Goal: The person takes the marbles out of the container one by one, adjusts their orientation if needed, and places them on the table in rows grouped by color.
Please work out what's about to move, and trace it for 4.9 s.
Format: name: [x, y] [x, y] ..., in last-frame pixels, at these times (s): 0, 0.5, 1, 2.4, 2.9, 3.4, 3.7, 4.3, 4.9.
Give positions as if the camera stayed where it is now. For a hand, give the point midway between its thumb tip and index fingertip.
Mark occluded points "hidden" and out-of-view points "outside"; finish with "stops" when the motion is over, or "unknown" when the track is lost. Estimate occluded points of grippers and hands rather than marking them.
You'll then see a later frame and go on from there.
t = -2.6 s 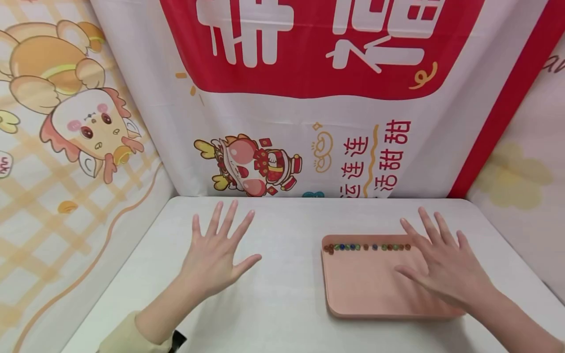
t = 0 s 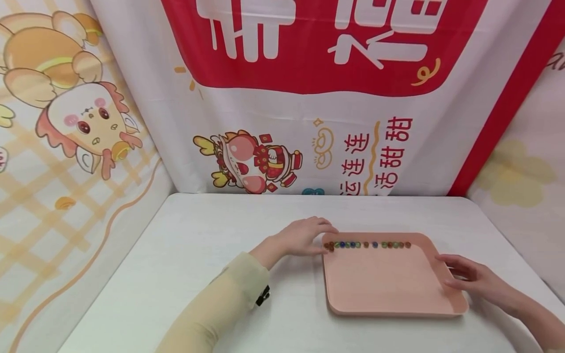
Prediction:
reddish-brown glass marble: [331, 249] [331, 249] hidden [336, 243] [320, 243] [283, 239] [259, 234] [230, 229] [226, 236]
left hand: [330, 242] [332, 244] [330, 247] [332, 246] [319, 242] [282, 239] [258, 235] [226, 229] [223, 237]

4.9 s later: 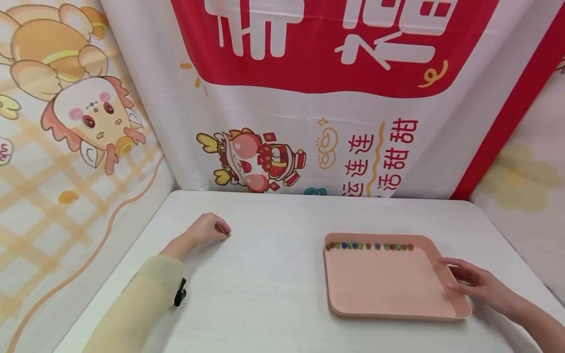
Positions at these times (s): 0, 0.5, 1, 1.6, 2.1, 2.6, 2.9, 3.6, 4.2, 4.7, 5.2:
left hand: [225, 235] [224, 236] [227, 228] [272, 225] [311, 230] [330, 244] [331, 247] [331, 250] [330, 252] [330, 258] [332, 246]

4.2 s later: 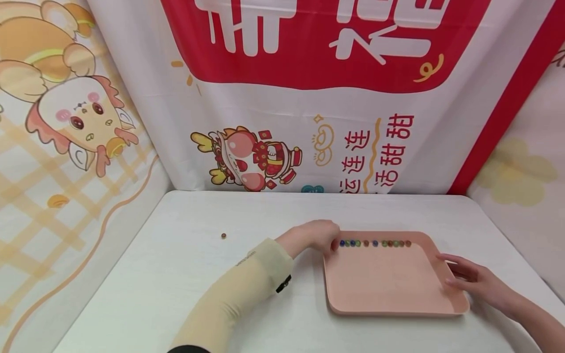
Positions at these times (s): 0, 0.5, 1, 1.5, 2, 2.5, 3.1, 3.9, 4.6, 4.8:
reddish-brown glass marble: hidden [333, 252] [331, 244] [318, 235] [292, 232] [264, 222] [233, 226] [231, 236] stops
left hand: [328, 251] [327, 256] [329, 244] [315, 234] [290, 231] [261, 223] [230, 226] [229, 236] [228, 232] [227, 224]

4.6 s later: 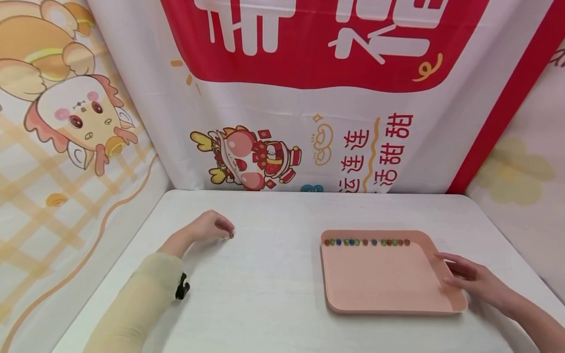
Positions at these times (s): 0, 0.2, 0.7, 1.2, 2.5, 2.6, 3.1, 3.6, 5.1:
left hand: [227, 232] [226, 223] [251, 215] [286, 220] [330, 236] [330, 239] [329, 245] stops

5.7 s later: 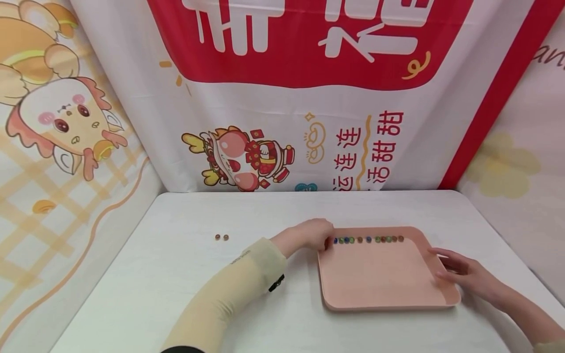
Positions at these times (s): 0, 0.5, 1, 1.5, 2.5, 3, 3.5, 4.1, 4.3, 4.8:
reddish-brown glass marble: [328, 244] [329, 243] [323, 235] [300, 232] [239, 209] [230, 221] [236, 233] stops
left hand: [322, 246] [324, 248] [319, 235] [298, 232] [238, 211] [228, 221] [233, 233] [232, 236] [231, 237] [234, 221]

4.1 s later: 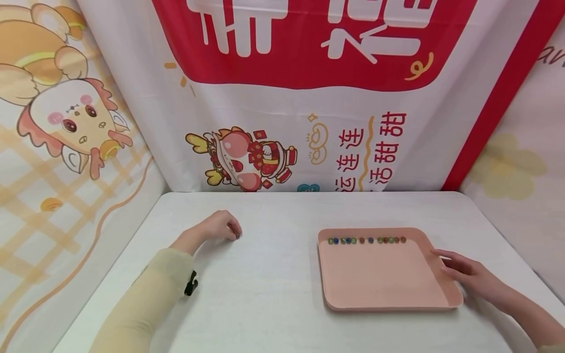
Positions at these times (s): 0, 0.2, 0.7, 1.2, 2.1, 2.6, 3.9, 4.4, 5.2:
reddish-brown glass marble: [362, 240] [362, 240] [362, 240] [362, 240] [362, 240] [362, 240] [362, 243] [362, 242] [334, 240]
left hand: [234, 236] [234, 236] [236, 221] [275, 219] [336, 223] [358, 234] [356, 247] [358, 248] [328, 241]

